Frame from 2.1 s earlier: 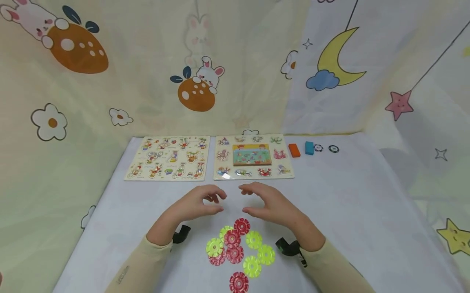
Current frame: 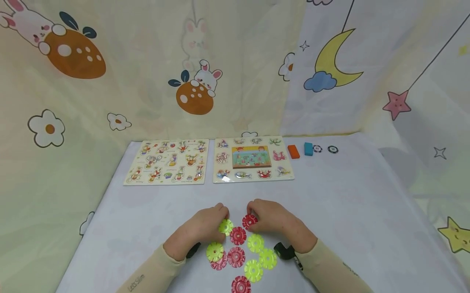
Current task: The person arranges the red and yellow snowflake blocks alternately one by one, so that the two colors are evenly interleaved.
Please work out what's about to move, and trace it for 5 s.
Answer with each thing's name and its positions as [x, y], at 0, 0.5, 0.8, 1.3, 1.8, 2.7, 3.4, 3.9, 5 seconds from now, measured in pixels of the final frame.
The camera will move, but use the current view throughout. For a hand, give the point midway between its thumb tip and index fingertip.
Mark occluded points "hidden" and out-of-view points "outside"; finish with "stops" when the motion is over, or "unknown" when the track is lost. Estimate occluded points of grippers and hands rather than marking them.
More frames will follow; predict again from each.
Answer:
yellow snowflake block: [225, 226] [227, 224] [230, 228] [230, 229] [226, 218] [191, 188] [170, 190] [171, 196] [171, 199]
red snowflake block: [250, 221] [250, 220] [249, 222] [249, 224] [249, 225] [249, 225] [249, 226] [249, 226] [239, 203]
left hand: [228, 232] [231, 228] [233, 233] [235, 235] [231, 223] [198, 192] [175, 190] [176, 198] [175, 199]
right hand: [250, 225] [251, 224] [251, 227] [248, 230] [249, 231] [249, 231] [249, 232] [248, 232] [239, 207]

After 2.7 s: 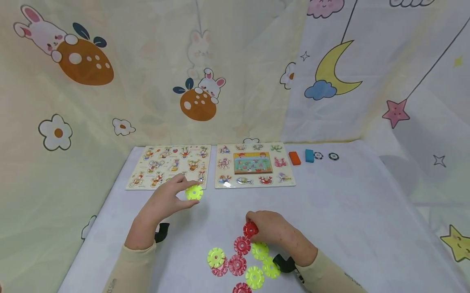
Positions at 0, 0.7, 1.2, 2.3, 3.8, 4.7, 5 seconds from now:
yellow snowflake block: [194, 192] [172, 193] [174, 200] stops
red snowflake block: [250, 230] [250, 230] [250, 230] [241, 206] [186, 199] stops
left hand: [200, 195] [177, 194] [178, 202] [177, 203] [176, 203] [176, 203] [180, 201]
right hand: [250, 236] [250, 236] [249, 236] [240, 211] [187, 202] stops

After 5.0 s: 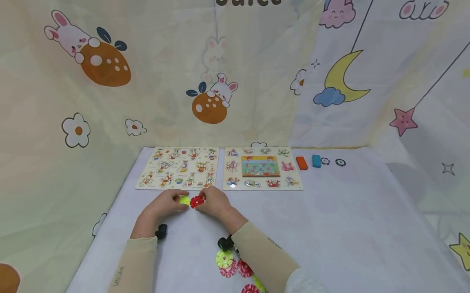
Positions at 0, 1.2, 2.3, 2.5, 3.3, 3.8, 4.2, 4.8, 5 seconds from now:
yellow snowflake block: [225, 259] [225, 259] [224, 260] [224, 260] [222, 262] [218, 262] [217, 243] [214, 205] [212, 201]
right hand: [199, 204] [215, 225] [225, 264] [225, 264] [224, 267] [221, 265] [218, 242] [218, 202] [216, 199]

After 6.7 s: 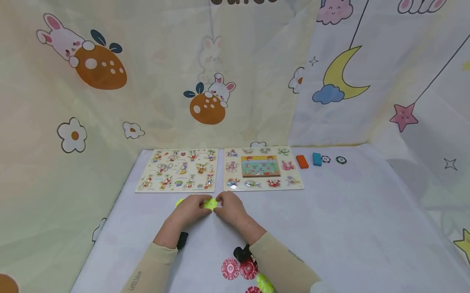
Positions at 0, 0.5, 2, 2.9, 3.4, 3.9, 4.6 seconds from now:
red snowflake block: [231, 269] [231, 269] [230, 269] [226, 236] [227, 203] stops
left hand: [212, 206] [213, 206] [213, 206] [213, 206] [213, 206] [213, 206] [223, 203]
right hand: [217, 206] [218, 215] [229, 274] [225, 236] [227, 204] stops

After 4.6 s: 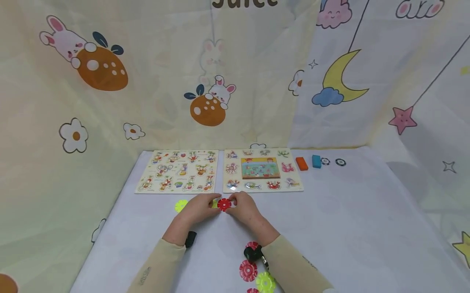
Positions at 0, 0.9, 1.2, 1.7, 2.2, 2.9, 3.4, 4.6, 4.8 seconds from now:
yellow snowflake block: [270, 256] [270, 256] [270, 256] [270, 253] [269, 253] [265, 228] [247, 200] [238, 204] [239, 204]
left hand: [222, 204] [226, 206] [226, 206] [224, 207] [222, 207] [222, 207] [222, 207] [229, 206] [238, 205]
right hand: [229, 207] [237, 211] [249, 226] [268, 254] [268, 256] [264, 228] [246, 201] [243, 206] [243, 206]

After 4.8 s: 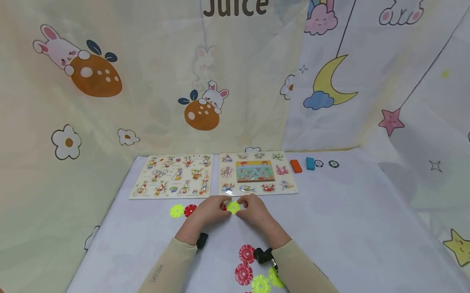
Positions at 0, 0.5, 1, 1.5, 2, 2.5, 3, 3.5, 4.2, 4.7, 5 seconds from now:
red snowflake block: [247, 254] [247, 254] [247, 254] [247, 254] [248, 253] [250, 217] [248, 208] stops
left hand: [233, 208] [236, 209] [237, 210] [237, 211] [236, 211] [237, 211] [237, 211] [237, 211] [249, 210] stops
right hand: [238, 209] [240, 214] [246, 244] [248, 256] [251, 253] [249, 216] [250, 205] [251, 210] [252, 210] [258, 220] [268, 238]

